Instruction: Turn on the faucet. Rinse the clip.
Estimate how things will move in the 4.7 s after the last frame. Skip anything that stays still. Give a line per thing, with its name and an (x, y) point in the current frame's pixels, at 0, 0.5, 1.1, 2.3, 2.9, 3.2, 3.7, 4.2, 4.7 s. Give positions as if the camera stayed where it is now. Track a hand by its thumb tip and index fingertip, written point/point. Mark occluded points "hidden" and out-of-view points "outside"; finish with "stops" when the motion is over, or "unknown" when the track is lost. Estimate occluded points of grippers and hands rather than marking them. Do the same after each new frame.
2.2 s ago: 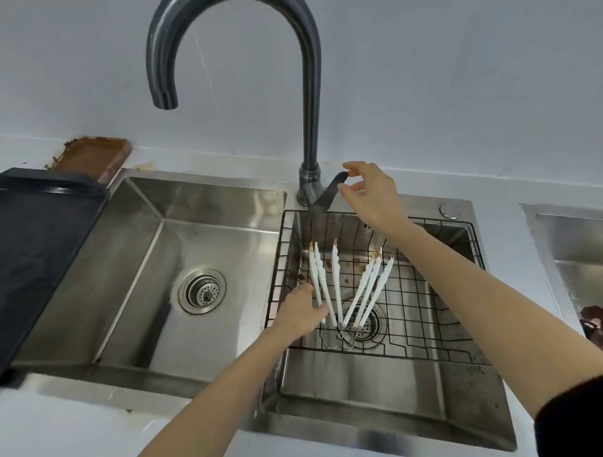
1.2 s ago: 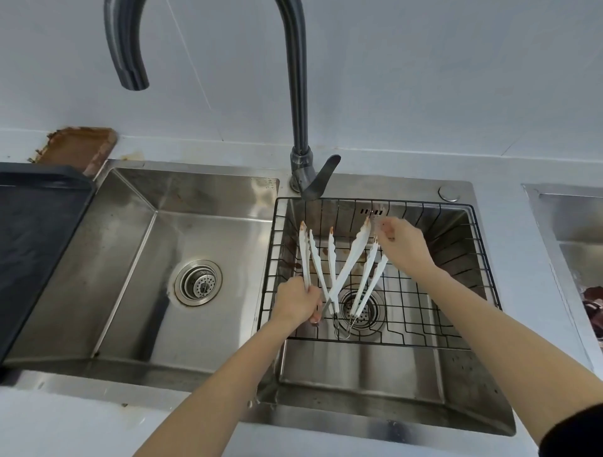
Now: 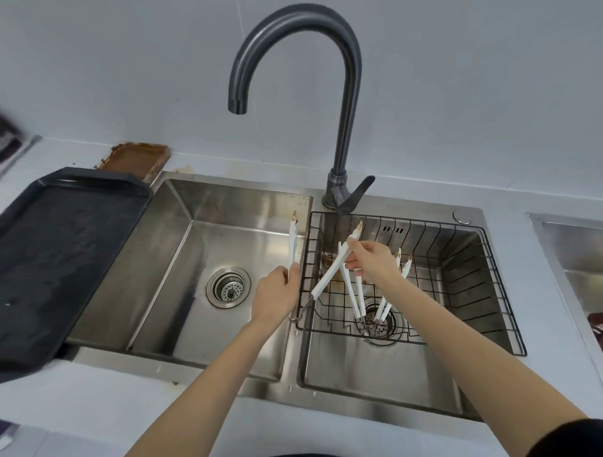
white kitchen tongs: (313, 270) (271, 242) (253, 209) (243, 212) (240, 215) (245, 224) (232, 239) (219, 253) (218, 253)
left hand: (294, 260)/(292, 286) (254, 240)/(253, 255) (239, 214)/(239, 227) (229, 217)/(228, 231) (228, 220)/(228, 234) (230, 227)/(230, 239) (218, 253)/(218, 269) (203, 262)/(209, 273) (210, 238)/(209, 241)
right hand: (350, 237)/(344, 245) (307, 206)/(308, 212) (354, 171)/(371, 163) (366, 186)/(366, 183) (354, 189)/(365, 178) (278, 189)/(283, 194) (253, 188)/(250, 192) (239, 215)/(246, 210) (255, 201)/(249, 200)

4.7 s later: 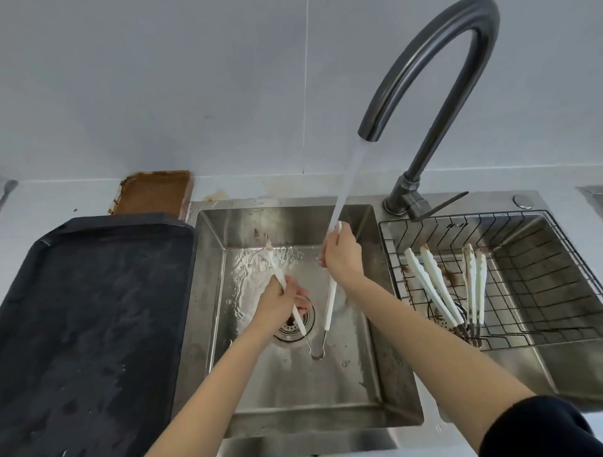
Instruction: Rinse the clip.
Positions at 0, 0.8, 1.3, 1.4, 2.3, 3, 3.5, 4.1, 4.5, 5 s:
white kitchen tongs: (311, 294) (323, 281) (331, 283) (329, 284) (344, 263) (304, 261) (315, 268) (339, 251) (334, 256) (321, 253)
left hand: (293, 277)/(297, 282) (307, 234)/(318, 241) (340, 212)/(342, 230) (339, 212)/(334, 224) (339, 222)/(344, 233) (264, 232)/(270, 225) (268, 236)/(275, 235) (342, 225)/(340, 203) (328, 217)/(333, 202) (288, 234)/(278, 214)
right hand: (337, 227)/(327, 226) (362, 232)/(353, 231) (366, 247)/(360, 247) (364, 244)/(357, 243) (340, 220)/(346, 227) (328, 212)/(318, 221) (319, 219)/(315, 216) (374, 227)/(365, 234) (354, 237)/(357, 239) (332, 218)/(330, 222)

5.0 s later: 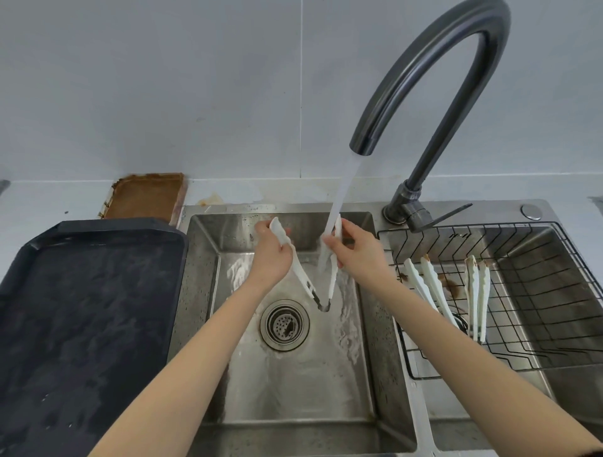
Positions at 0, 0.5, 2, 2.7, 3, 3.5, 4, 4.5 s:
white kitchen tongs: (315, 265) (302, 307) (307, 348) (311, 351) stops
left hand: (281, 244)/(271, 223) (279, 287)/(268, 266) (289, 343)/(291, 333) (324, 294)/(334, 289) (383, 271)/(391, 265) (456, 298)/(440, 287) (406, 295)/(389, 264) (402, 297)/(387, 265)
right hand: (325, 230)/(324, 233) (333, 258)/(330, 269) (326, 338)/(323, 344) (360, 281)/(357, 267) (431, 261)/(421, 250) (486, 285)/(484, 288) (471, 292)/(480, 286) (468, 291)/(478, 302)

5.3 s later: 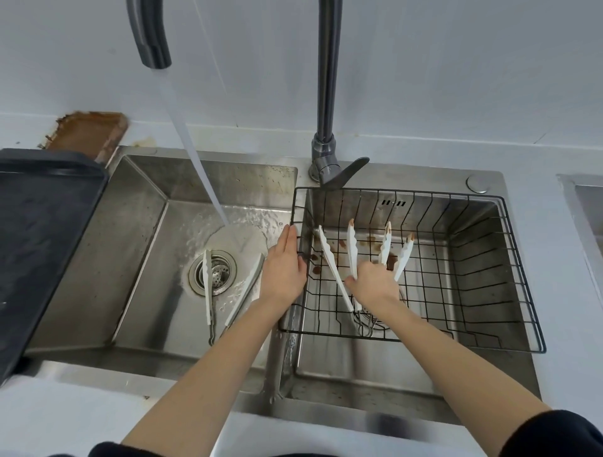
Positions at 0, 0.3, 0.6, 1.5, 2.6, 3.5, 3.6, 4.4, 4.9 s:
white kitchen tongs: (373, 269) (378, 262) (373, 254) (273, 250) (244, 243) (234, 250) (233, 248) (171, 240) (173, 253)
left hand: (299, 254)/(292, 221) (297, 255)/(292, 222) (295, 246)/(289, 220) (235, 219)/(238, 217) (227, 196)/(237, 195) (216, 192)/(230, 208) (217, 185)/(230, 207) (161, 159)/(155, 188) (153, 167)/(159, 201)
right hand: (352, 273)/(360, 279) (353, 265)/(356, 257) (347, 264)/(349, 256) (239, 247)/(252, 244) (250, 235)/(265, 232) (237, 243)/(249, 239) (236, 241)/(247, 236) (215, 200)/(208, 196) (212, 208)/(202, 211)

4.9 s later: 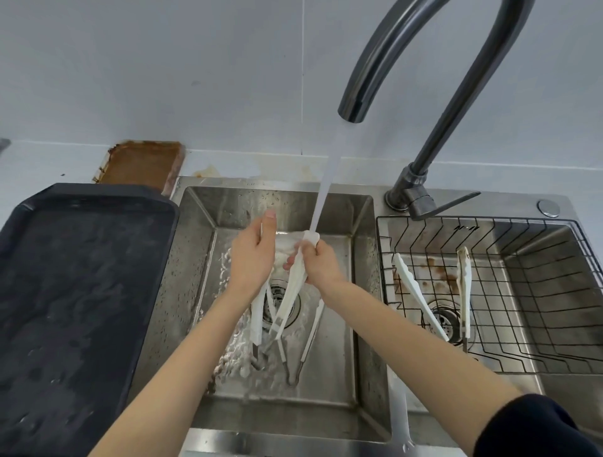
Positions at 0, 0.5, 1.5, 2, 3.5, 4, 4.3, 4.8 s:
white kitchen tongs: (276, 294) (289, 290) (305, 284) (307, 270) (294, 270) (301, 316) (299, 324) (295, 356)
left hand: (266, 207)/(271, 241) (252, 212)/(271, 239) (308, 240)/(320, 246) (297, 233)/(309, 232) (266, 222)/(276, 227) (284, 270)/(287, 269) (281, 282)/(281, 281) (275, 305)/(270, 316)
right hand: (306, 242)/(295, 247) (301, 218)/(293, 232) (310, 227)/(298, 230) (320, 226)/(309, 224) (316, 225)/(311, 225) (331, 275)/(326, 280) (324, 287)/(320, 293) (321, 313)/(320, 320)

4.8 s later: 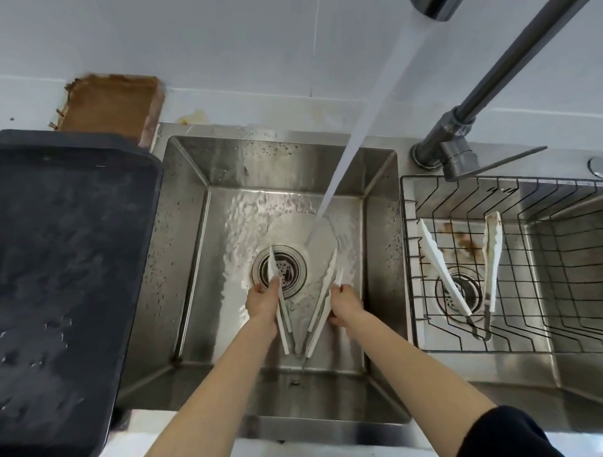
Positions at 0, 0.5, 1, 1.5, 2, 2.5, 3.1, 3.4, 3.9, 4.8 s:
white kitchen tongs: (301, 325) (300, 321) (303, 286) (303, 278) (308, 286) stops
white kitchen tongs: (469, 273) (469, 273) (469, 273) (469, 273) (469, 273) (469, 273) (468, 274) (463, 271) (491, 250) (367, 241)
left hand: (280, 275)/(274, 285) (275, 279)/(272, 283) (278, 268)/(283, 261) (277, 247)/(284, 247) (326, 231)/(337, 226) (463, 223)/(460, 208) (466, 265)/(439, 256) (467, 275)/(444, 269) (492, 241)/(480, 237) (337, 231)/(343, 218)
right hand: (331, 282)/(328, 289) (334, 283)/(329, 291) (331, 269)/(339, 259) (336, 252)/(345, 242) (378, 222)/(377, 204) (524, 228)/(513, 212) (493, 265)/(495, 264) (487, 273)/(492, 263) (511, 253)/(513, 246) (383, 232)/(402, 239)

